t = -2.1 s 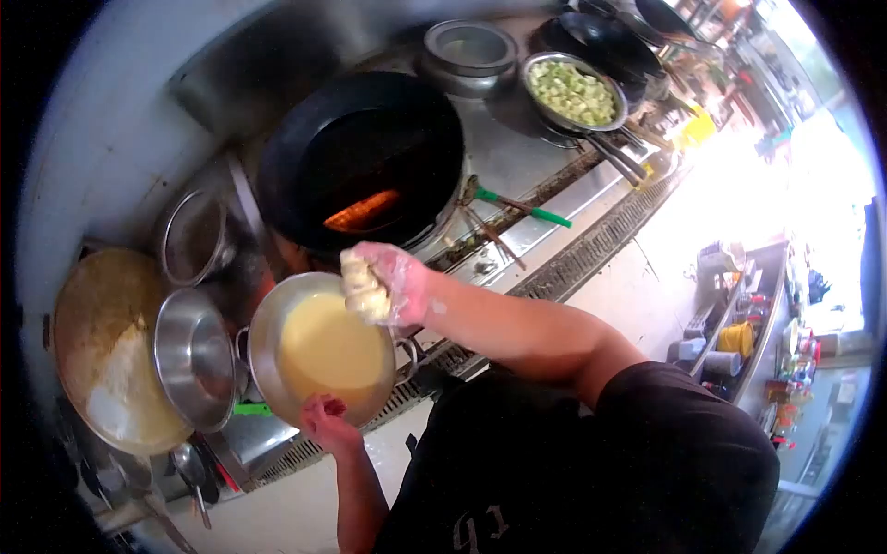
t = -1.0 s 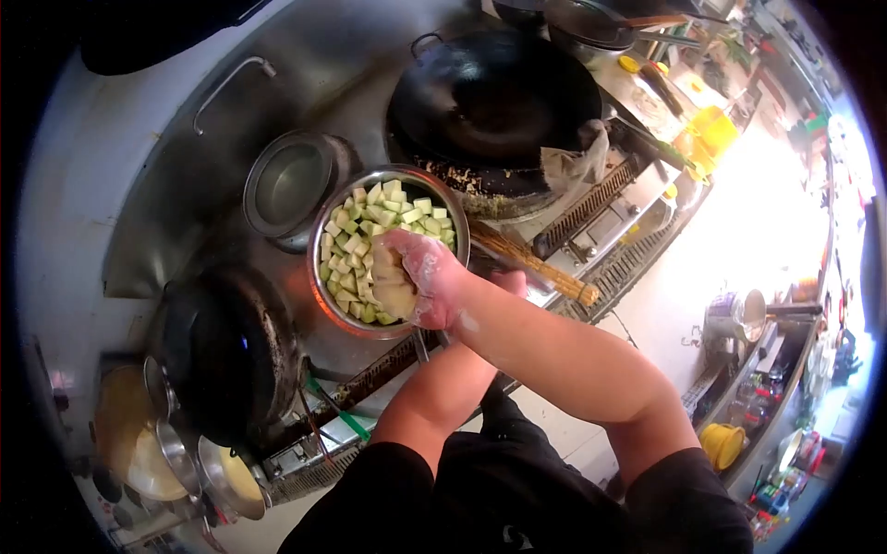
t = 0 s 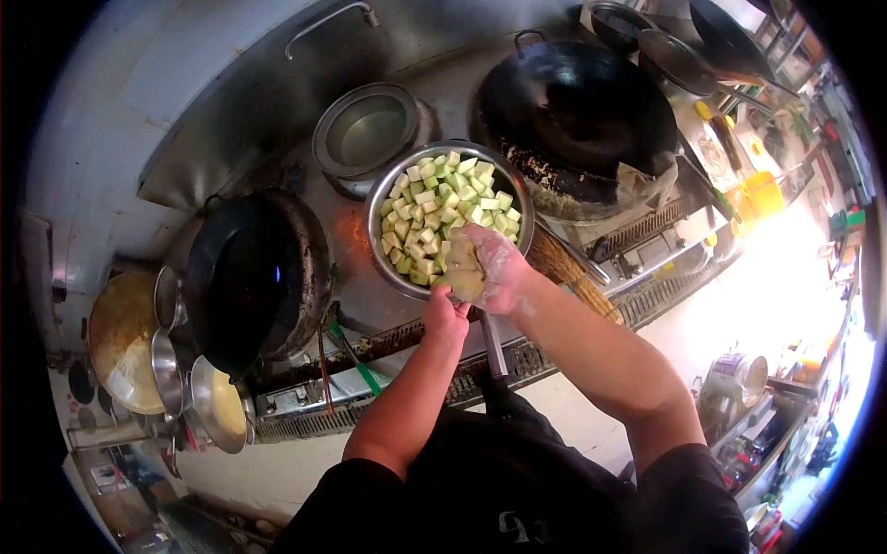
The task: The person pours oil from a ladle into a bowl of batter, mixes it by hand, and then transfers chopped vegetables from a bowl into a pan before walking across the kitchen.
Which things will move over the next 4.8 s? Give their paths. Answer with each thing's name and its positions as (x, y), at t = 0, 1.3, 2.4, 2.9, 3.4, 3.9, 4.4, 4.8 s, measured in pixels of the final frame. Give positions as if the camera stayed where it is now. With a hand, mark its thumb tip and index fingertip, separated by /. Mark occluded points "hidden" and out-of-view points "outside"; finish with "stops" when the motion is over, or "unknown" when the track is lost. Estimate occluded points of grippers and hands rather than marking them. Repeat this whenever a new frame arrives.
long-handled steel ladle: (579, 258) (579, 258) (498, 194) (474, 176) (406, 236) (209, 358) (213, 347) (199, 360)
steel bowl of chopped vegetables: (449, 219) (419, 248) stops
left hand: (447, 283)/(449, 277) (593, 293)/(589, 280) (533, 231)/(540, 229) (501, 239)/(501, 216) (389, 382)/(394, 349) (233, 458)/(219, 435) (213, 424)/(208, 411) (197, 436)/(199, 424)
right hand: (462, 233)/(472, 246) (467, 220)/(477, 237) (438, 200)/(451, 219) (365, 266)/(377, 288) (286, 286)/(274, 300) (374, 287)/(367, 298) (339, 322)/(328, 330) (334, 295)/(325, 302)

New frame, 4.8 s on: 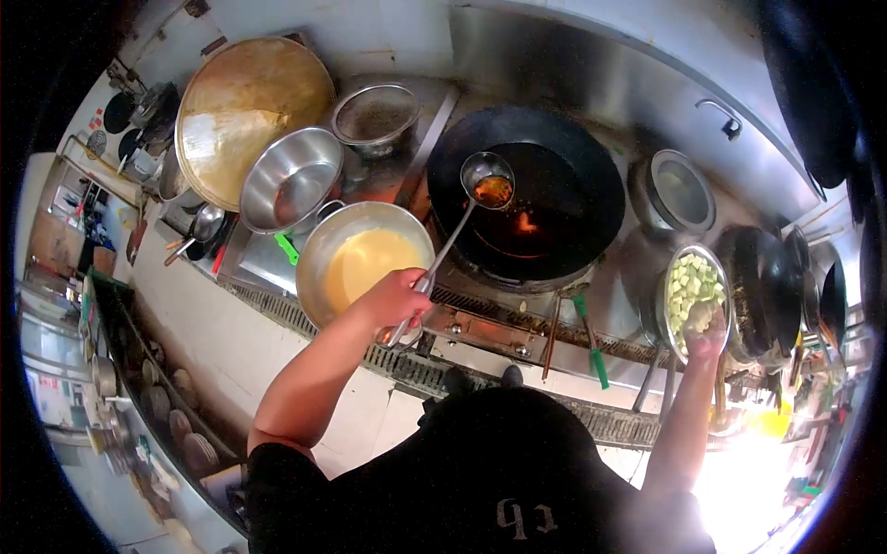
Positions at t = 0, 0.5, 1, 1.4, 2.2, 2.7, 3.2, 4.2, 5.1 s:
long-handled steel ladle: (464, 217) (452, 230) (356, 266) (311, 298) (350, 280) (457, 222) (474, 211) (264, 209) (268, 204)
left hand: (427, 309)/(436, 295) (410, 333)/(419, 302) (342, 399)/(342, 358) (329, 409)/(321, 379) (343, 390)/(342, 351) (420, 339)/(415, 300) (422, 330)/(423, 291) (244, 253)/(251, 239) (302, 296)/(298, 286)
right hand: (716, 305)/(714, 305) (712, 293)/(711, 293) (713, 281)/(711, 279) (708, 268)/(702, 262) (714, 276)/(710, 276) (721, 297)/(721, 301) (723, 303)/(724, 306) (393, 272)/(388, 278) (414, 276)/(421, 270)

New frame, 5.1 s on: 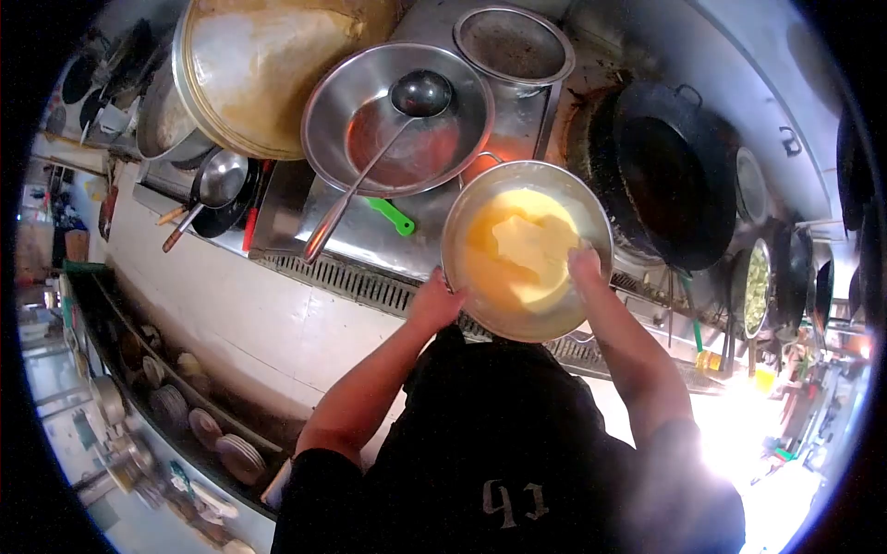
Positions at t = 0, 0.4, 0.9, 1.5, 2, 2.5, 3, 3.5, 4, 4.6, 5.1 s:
right hand: (564, 249)/(566, 241) (563, 236)/(565, 232) (561, 259)/(562, 252) (525, 245)/(520, 242) (485, 263)/(492, 227) (482, 264)/(482, 227) (497, 249)/(506, 214) (492, 272)/(489, 238) (497, 288)/(489, 255) (554, 287)/(551, 260) (551, 258)/(549, 234)

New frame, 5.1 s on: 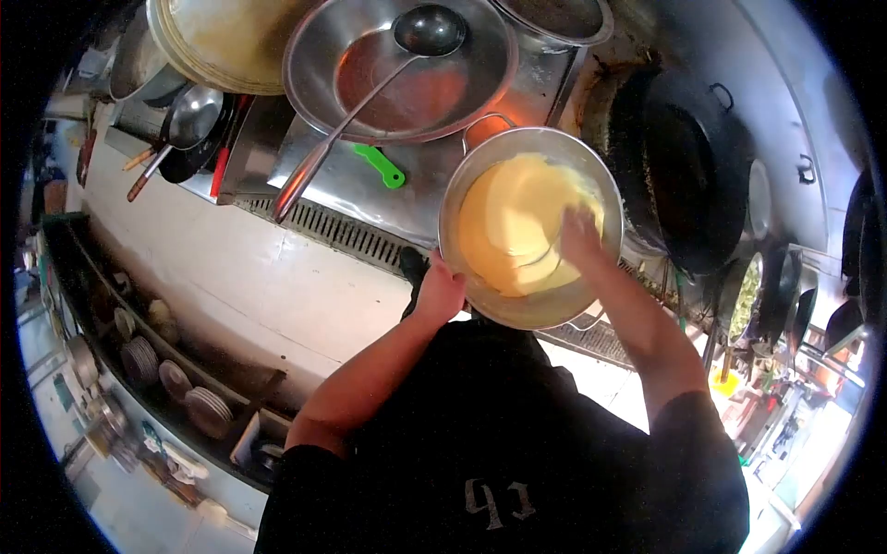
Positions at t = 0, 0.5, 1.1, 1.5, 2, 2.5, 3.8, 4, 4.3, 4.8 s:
left hand: (458, 272)/(444, 249) (459, 273)/(448, 249) (460, 273)/(447, 250) (459, 274)/(443, 250) (460, 272)/(446, 251) (464, 269)/(451, 249) (473, 282)/(465, 265) (471, 281)/(462, 263) (481, 277)/(459, 259) (474, 280)/(447, 253)
right hand: (551, 231)/(553, 205) (534, 216)/(542, 180) (481, 242)/(484, 226) (485, 241)/(481, 223) (503, 272)/(493, 248) (533, 249)/(529, 233) (533, 225)/(532, 217) (501, 263)/(500, 258) (541, 194)/(539, 171) (575, 199)/(580, 197)

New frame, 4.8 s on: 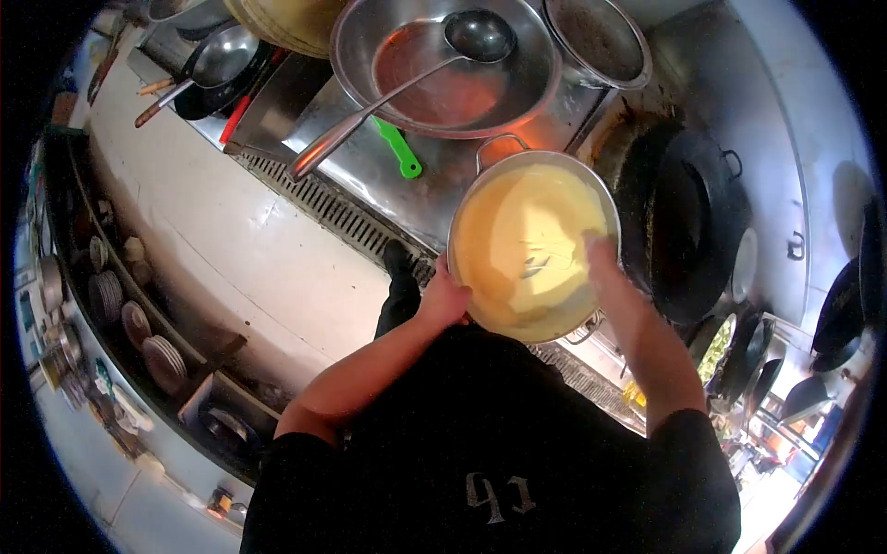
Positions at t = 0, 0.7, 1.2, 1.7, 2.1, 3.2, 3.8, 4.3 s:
left hand: (471, 286)/(449, 254) (475, 277)/(450, 251) (469, 288)/(455, 257) (478, 286)/(462, 258) (477, 285)/(464, 260) (342, 290)/(335, 288) (343, 282)/(338, 280) (338, 305)/(333, 303)
right hand: (578, 229)/(582, 228) (551, 262)/(543, 250) (538, 238)/(534, 218) (555, 257)/(567, 233) (553, 254)/(556, 247) (574, 215)/(574, 222) (587, 212)/(585, 203) (561, 188)/(548, 184)

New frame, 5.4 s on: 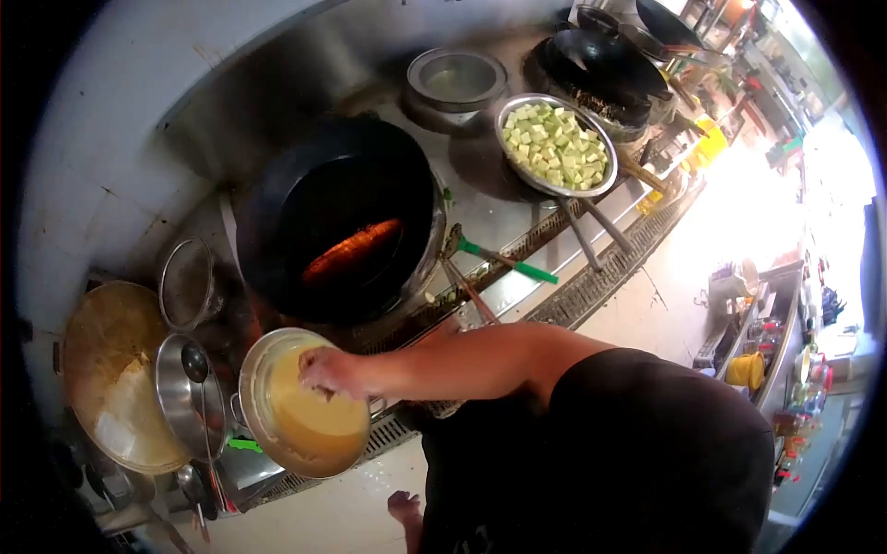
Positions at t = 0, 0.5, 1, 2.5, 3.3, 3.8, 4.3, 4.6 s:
steel bowl of chopped vegetables: (556, 145) (556, 145) (556, 145) (557, 146) (537, 213) (547, 216) (540, 222) (530, 237)
left hand: (410, 497)/(406, 497) (494, 355)/(490, 354) (582, 236)/(576, 235) (548, 188)/(537, 191) (539, 281)/(521, 282) (552, 283)/(540, 281) (550, 291)/(540, 295) (535, 311)/(516, 309)
right hand: (301, 384)/(306, 379) (540, 172)/(548, 169) (569, 168)/(565, 169) (573, 103)/(571, 108) (547, 153)/(543, 160) (557, 155)/(555, 164) (544, 155)/(541, 163) (537, 168)/(534, 175)

